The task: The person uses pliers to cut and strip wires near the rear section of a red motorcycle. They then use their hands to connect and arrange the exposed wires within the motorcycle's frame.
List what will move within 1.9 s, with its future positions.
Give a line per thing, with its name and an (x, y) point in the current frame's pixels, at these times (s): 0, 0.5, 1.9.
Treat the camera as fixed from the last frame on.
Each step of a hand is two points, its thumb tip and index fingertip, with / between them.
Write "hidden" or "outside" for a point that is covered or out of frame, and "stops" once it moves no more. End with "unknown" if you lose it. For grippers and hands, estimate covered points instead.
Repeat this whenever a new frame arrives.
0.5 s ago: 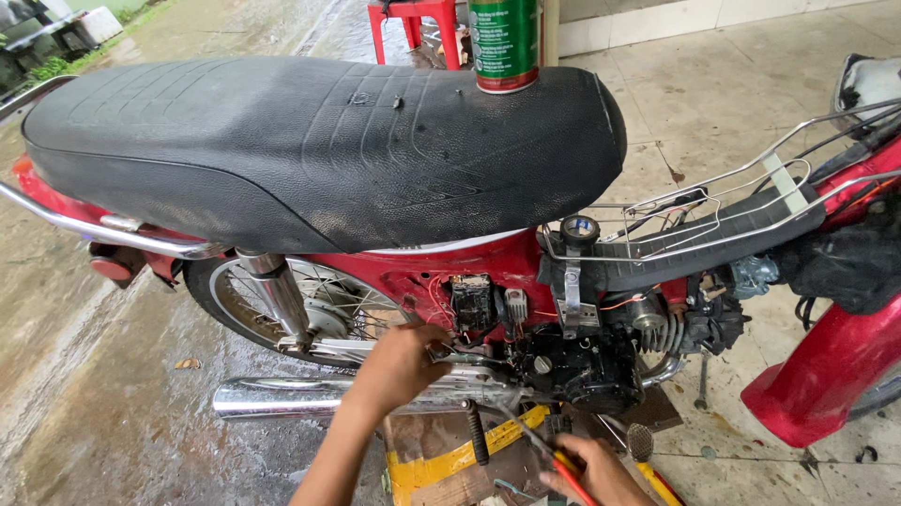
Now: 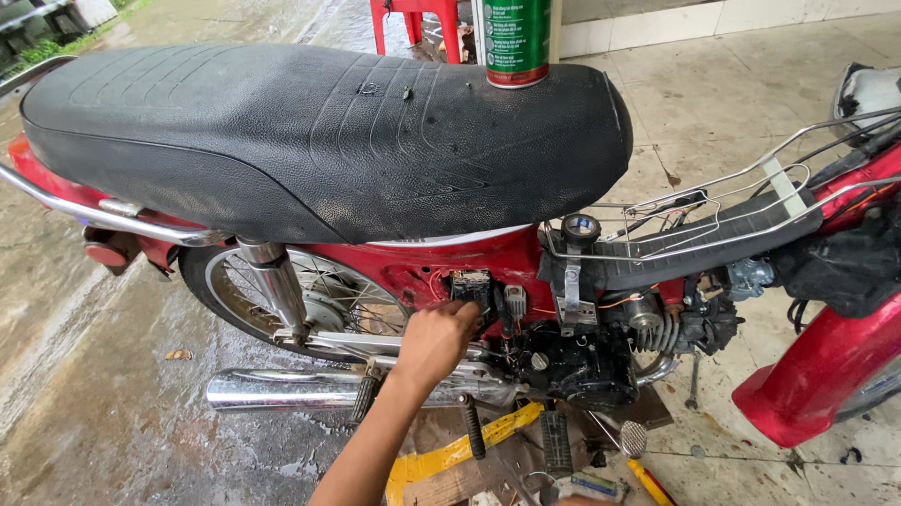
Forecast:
motorcycle electrical wires: (479, 316) (487, 293) (503, 302)
left hand: (471, 330)/(470, 327) (480, 309)/(483, 309) (487, 316)/(492, 312)

